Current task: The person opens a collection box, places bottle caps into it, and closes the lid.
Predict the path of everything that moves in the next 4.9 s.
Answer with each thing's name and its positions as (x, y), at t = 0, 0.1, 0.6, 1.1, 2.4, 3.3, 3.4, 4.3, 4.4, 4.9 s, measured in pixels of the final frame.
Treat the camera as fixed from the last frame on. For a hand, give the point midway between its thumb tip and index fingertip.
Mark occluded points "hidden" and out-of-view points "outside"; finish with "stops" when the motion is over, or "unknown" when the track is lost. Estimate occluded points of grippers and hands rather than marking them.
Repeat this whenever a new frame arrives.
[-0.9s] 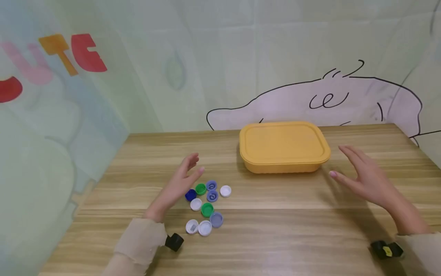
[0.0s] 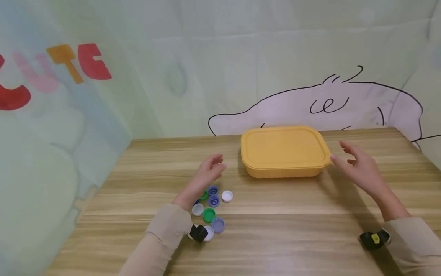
yellow plastic box: (285, 160) (285, 160) (285, 160) (285, 160) (284, 162) (286, 168) (287, 170) (289, 184) (290, 186) (289, 195)
yellow plastic lid: (285, 147) (285, 147) (285, 147) (285, 147) (285, 149) (286, 154) (287, 157) (289, 170) (289, 172) (290, 180)
left hand: (216, 159) (218, 158) (225, 154) (235, 151) (239, 151) (238, 158) (238, 159) (238, 172) (237, 173) (236, 181)
right hand: (325, 147) (325, 146) (318, 144) (317, 142) (307, 143) (308, 148) (308, 150) (312, 166) (312, 167) (314, 175)

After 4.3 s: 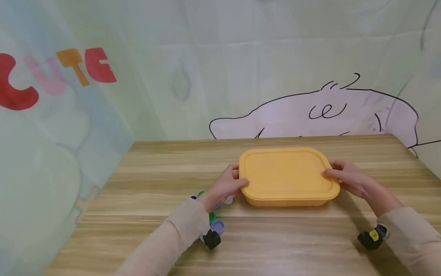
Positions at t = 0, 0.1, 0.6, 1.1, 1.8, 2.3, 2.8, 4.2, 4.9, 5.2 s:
yellow plastic box: (288, 187) (288, 189) (287, 198) (287, 206) (287, 213) (288, 214) (288, 209) stops
yellow plastic lid: (288, 173) (288, 175) (289, 183) (289, 191) (289, 198) (289, 198) (289, 197) (290, 198) (291, 187) (290, 179)
left hand: (238, 174) (237, 175) (236, 183) (235, 190) (234, 197) (232, 196) (230, 190) (230, 189) (229, 180) (229, 172)
right hand: (310, 169) (310, 170) (313, 179) (314, 185) (316, 190) (316, 191) (320, 186) (322, 188) (323, 177) (321, 167)

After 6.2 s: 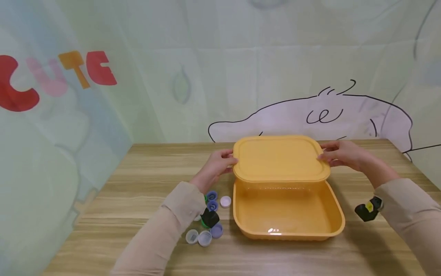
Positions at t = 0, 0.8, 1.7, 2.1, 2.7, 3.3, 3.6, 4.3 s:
yellow plastic lid: (280, 158) (275, 150) (275, 158) (274, 163) stops
left hand: (229, 155) (230, 150) (232, 163) (231, 168) (233, 168) (231, 169) (230, 168) (226, 159)
right hand: (306, 152) (298, 147) (297, 155) (295, 162) (296, 162) (297, 161) (297, 162) (305, 155)

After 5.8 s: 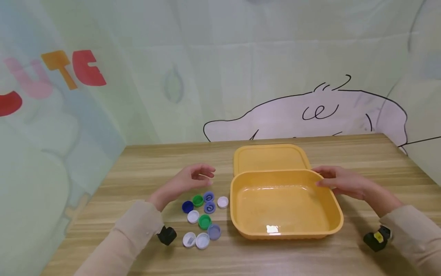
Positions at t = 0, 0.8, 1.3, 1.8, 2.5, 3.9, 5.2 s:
dark blue bottle cap: (187, 206) (187, 206) (187, 206) (187, 206) (189, 206) (191, 199) (208, 194)
left hand: (206, 176) (189, 188) (181, 198) (182, 204) (184, 205) (188, 200) (204, 195)

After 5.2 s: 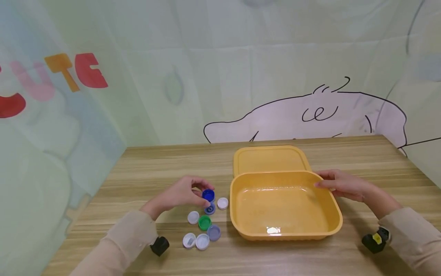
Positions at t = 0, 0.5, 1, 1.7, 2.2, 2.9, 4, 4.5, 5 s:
dark blue bottle cap: (208, 195) (215, 193) (223, 190) (239, 186) (248, 184) (259, 182) (279, 180) (295, 184) (307, 199)
left hand: (204, 196) (210, 194) (219, 191) (234, 186) (243, 186) (254, 184) (274, 182) (289, 187) (299, 201)

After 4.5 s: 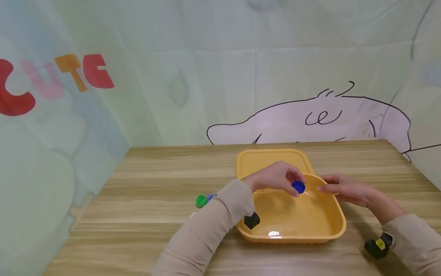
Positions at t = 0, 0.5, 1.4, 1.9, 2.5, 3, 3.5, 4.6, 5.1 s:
dark blue bottle cap: (298, 187) (309, 202) (319, 217) stops
left hand: (291, 189) (302, 204) (311, 219) (314, 213) (291, 201) (229, 184) (197, 191) (196, 200) (197, 201)

